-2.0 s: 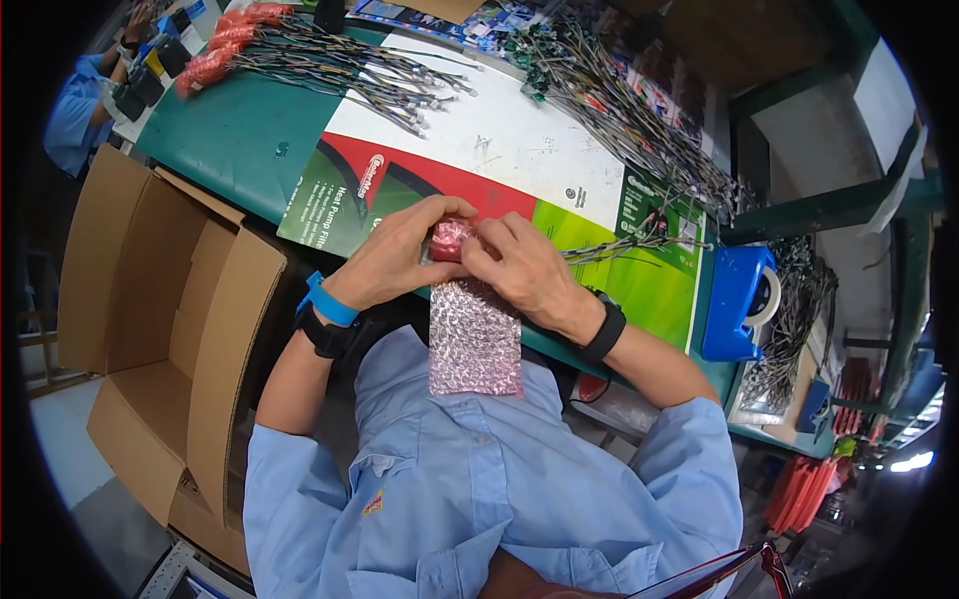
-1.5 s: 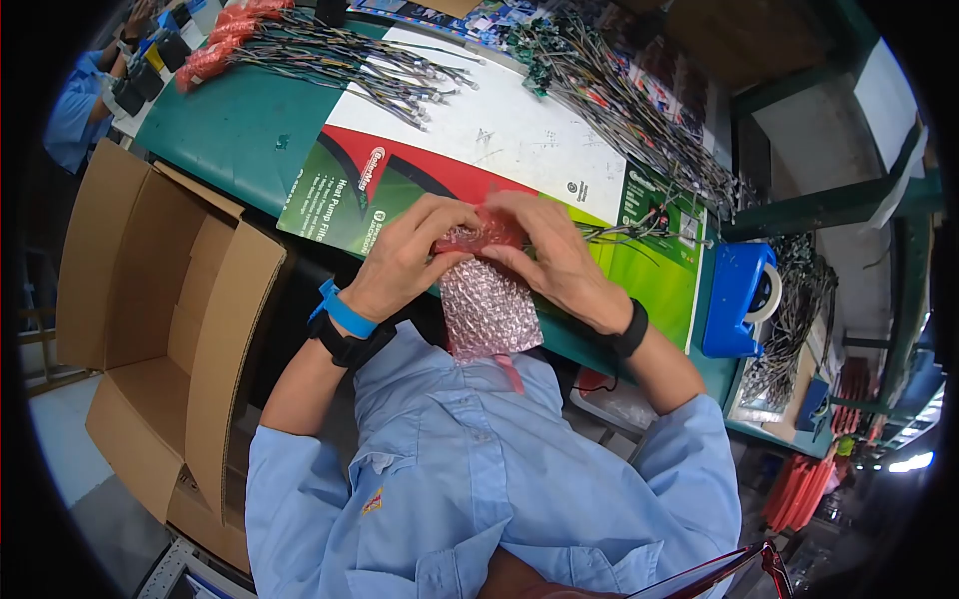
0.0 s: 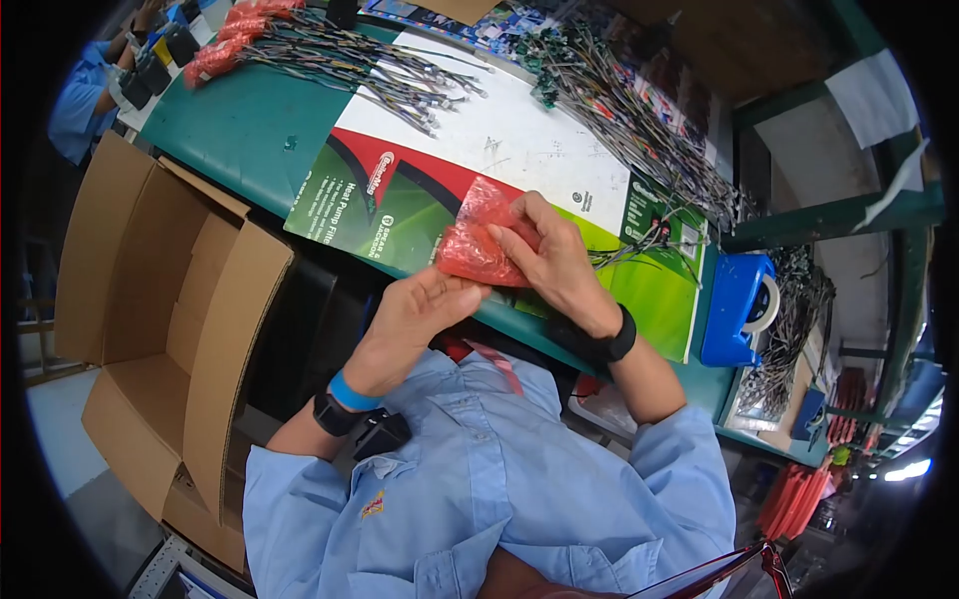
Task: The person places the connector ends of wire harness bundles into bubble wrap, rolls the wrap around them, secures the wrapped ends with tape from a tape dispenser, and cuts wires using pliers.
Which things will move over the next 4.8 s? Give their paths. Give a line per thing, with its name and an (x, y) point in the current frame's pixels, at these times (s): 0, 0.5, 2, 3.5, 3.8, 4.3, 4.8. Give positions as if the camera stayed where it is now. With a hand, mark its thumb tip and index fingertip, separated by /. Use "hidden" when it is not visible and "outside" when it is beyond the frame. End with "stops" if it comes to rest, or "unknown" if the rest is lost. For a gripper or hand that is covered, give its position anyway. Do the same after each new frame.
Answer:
wire harness bundle with pink bubble-wrapped end: (484, 244) (553, 222) (565, 222) (580, 235) (581, 241) (570, 240) (574, 199)
piece of white tape: hidden hidden (751, 343) hidden hidden (575, 247) hidden
left hand: (471, 291)/(480, 267) (513, 198)/(550, 192) (586, 232)/(579, 174) (588, 257)/(582, 190) (600, 271)/(594, 199) (585, 241)/(605, 198) (585, 197)/(591, 137)
right hand: (491, 234)/(509, 225) (581, 226)/(584, 208) (757, 348)/(747, 347) (610, 258)/(620, 248) (606, 260)/(626, 226) (589, 241)/(610, 204) (597, 291)/(599, 248)

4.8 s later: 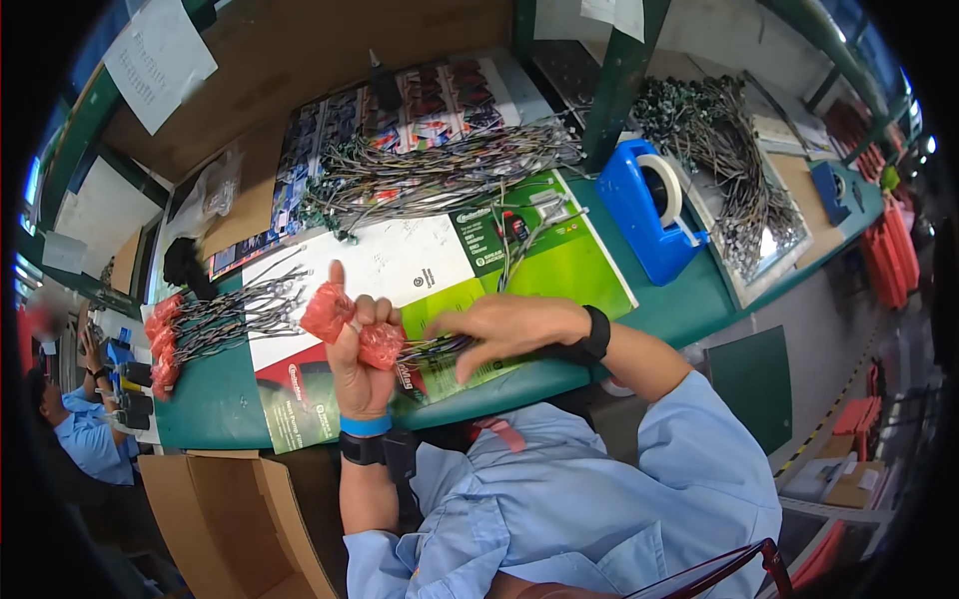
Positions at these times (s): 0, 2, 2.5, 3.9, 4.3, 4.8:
pink bubble wrap strip: hidden hidden hidden (456, 322) (430, 323) (472, 345)
left hand: (343, 336)/(344, 267) (161, 291)/(164, 280) (260, 286)/(249, 258) (439, 317)/(435, 301) (379, 293)/(383, 287) (376, 293)/(353, 287)
right hand: (450, 357)/(432, 322) (812, 302)/(810, 293) (604, 373)/(609, 370) (530, 369)/(535, 317) (529, 378)/(523, 345) (563, 355)/(550, 376)

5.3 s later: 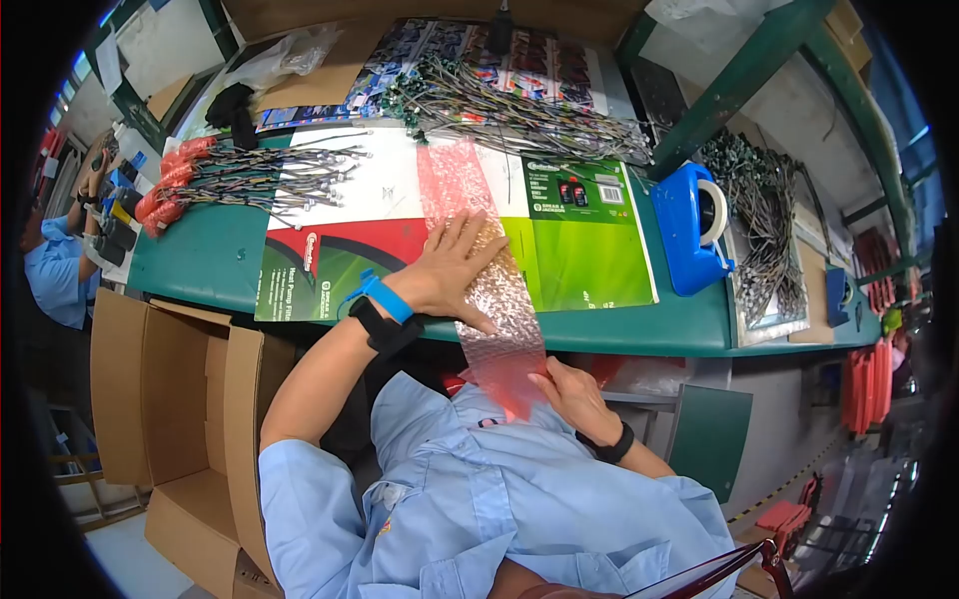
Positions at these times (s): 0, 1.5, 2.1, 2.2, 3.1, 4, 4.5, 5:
pink bubble wrap strip: (482, 277) (436, 226) (443, 236) (445, 241) (445, 267) stops
wire harness with green circuit boards: hidden hidden outside outside (526, 207) (543, 214) stops
left hand: (489, 335)/(499, 239) (492, 310)/(471, 240) (494, 313)/(474, 241) (494, 314)/(475, 241) (414, 242)/(404, 216) (431, 254)/(421, 218) (435, 257)/(424, 232) (431, 253)/(418, 236)
right hand: (530, 378)/(543, 371) (464, 29)/(473, 39) outside unknown

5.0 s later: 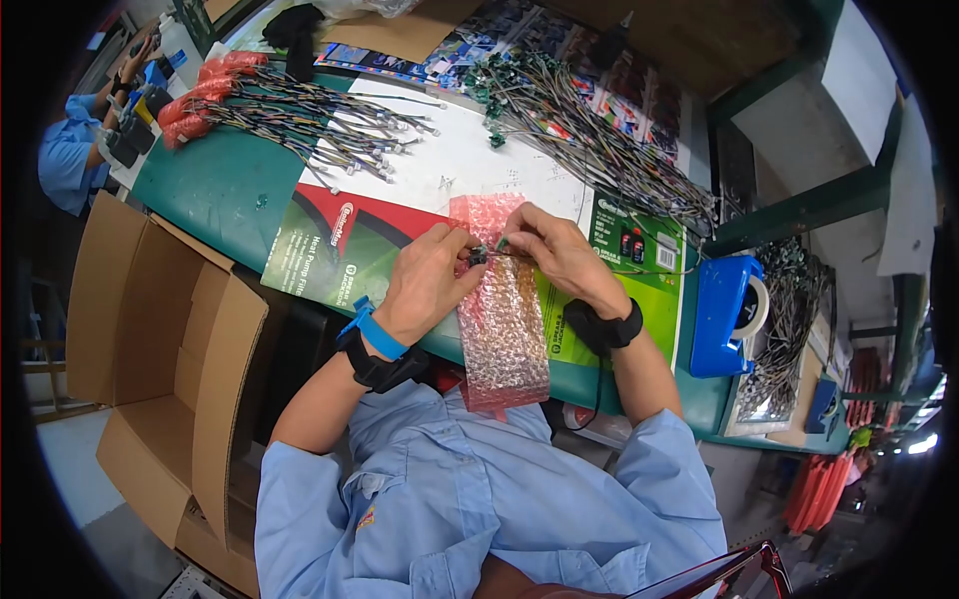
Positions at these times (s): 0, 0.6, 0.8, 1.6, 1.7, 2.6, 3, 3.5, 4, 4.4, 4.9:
pink bubble wrap strip: (499, 305) (499, 305) (499, 305) (500, 309) (499, 314) (489, 336) (483, 319) stops
wire harness with green circuit boards: (607, 267) (607, 272) (607, 275) (614, 272) (619, 274) (590, 282) (574, 273) (576, 275) (587, 277) (618, 272) (619, 273)
wire harness with green circuit boards: hidden hidden hidden hidden hidden hidden (576, 164) (616, 91) (803, 159) (642, 322) (642, 335)
left hand: (478, 269)/(469, 247) (477, 271)/(469, 250) (476, 270)/(468, 248) (486, 268)/(478, 246) (486, 266)/(480, 246) (481, 269)/(491, 253) (470, 273)/(479, 255) (472, 271)/(477, 252) (470, 270)/(472, 231) (471, 269)/(477, 223) (474, 271)/(500, 227)
right hand: (507, 236)/(513, 235) (505, 254)/(510, 242) (506, 273)/(498, 261) (489, 215)/(481, 194) (487, 222)/(482, 203) (499, 317)/(486, 278) (525, 142)/(522, 132) (635, 84)/(631, 86) (818, 193)/(828, 176) (516, 259)/(519, 253) (513, 259)/(516, 251)

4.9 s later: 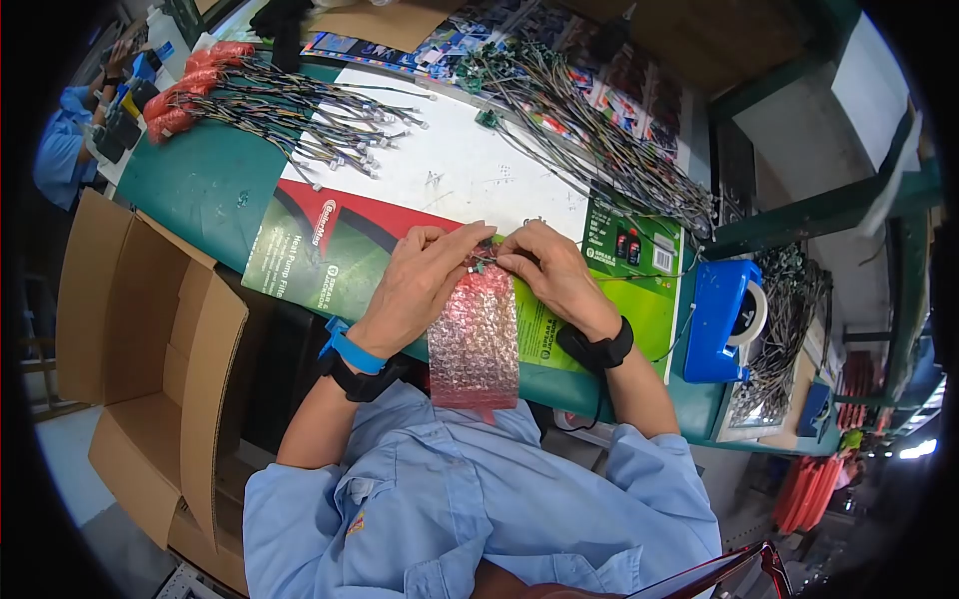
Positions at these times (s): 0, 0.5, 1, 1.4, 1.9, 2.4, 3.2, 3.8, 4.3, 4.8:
pink bubble wrap strip: (474, 326) (473, 327) (475, 329) (475, 331) (475, 331) (475, 335) (449, 354) (460, 312) (455, 310) (456, 319)
wire harness with green circuit boards: (614, 279) (609, 276) (610, 276) (610, 278) hidden hidden (568, 295) (560, 227) (542, 225) (558, 231)
wire harness with green circuit boards: (637, 344) (633, 344) (634, 345) (635, 348) (636, 337) (638, 343) (593, 353) (583, 287) (571, 279) (586, 298)
wire harness with green circuit boards: (554, 169) (554, 169) (554, 169) (554, 169) (554, 169) (554, 169) (554, 169) (560, 169) (561, 179) (740, 199)
left hand: (461, 273)/(489, 228) (460, 270)/(490, 223) (472, 289)/(486, 224) (472, 284)/(470, 258) (470, 285)/(464, 258) (468, 284)/(463, 257) (444, 323)/(445, 304) (443, 268)/(446, 251) (443, 267)/(444, 250) (443, 265)/(444, 237)
right hand: (503, 261)/(506, 252) (493, 258)/(498, 245) (503, 240)/(502, 237) (502, 252)/(502, 244) (491, 263)/(488, 249) (484, 267)/(485, 250) (491, 355)/(469, 322) (523, 138)/(522, 131) (515, 139)/(520, 140) (763, 207)/(769, 179)

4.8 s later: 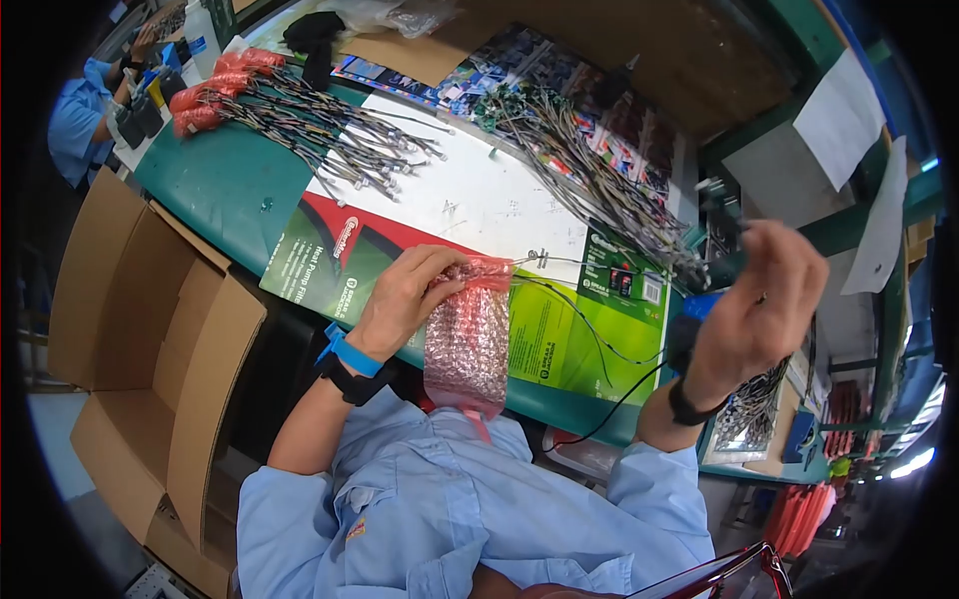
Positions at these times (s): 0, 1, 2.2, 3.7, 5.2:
pink bubble wrap strip: (466, 335) (467, 329) (465, 331) (448, 344) (454, 328)
wire harness with green circuit boards: (562, 261) (582, 265) hidden (574, 315) (556, 280)
wire harness with green circuit boards: (584, 320) (616, 346) (627, 351) (588, 335) (566, 295)
wire harness with green circuit boards: (719, 232) (598, 308) (606, 313) (581, 324) (562, 290)
left hand: (457, 286)/(460, 260) (453, 278)/(469, 249) (458, 278)/(468, 254) (446, 307)/(450, 287) (447, 282)/(452, 261)
right hand: (737, 236)/(740, 213) (488, 265)/(493, 271) (502, 289)/(489, 273) (469, 361)/(463, 312) (541, 164)/(545, 159)

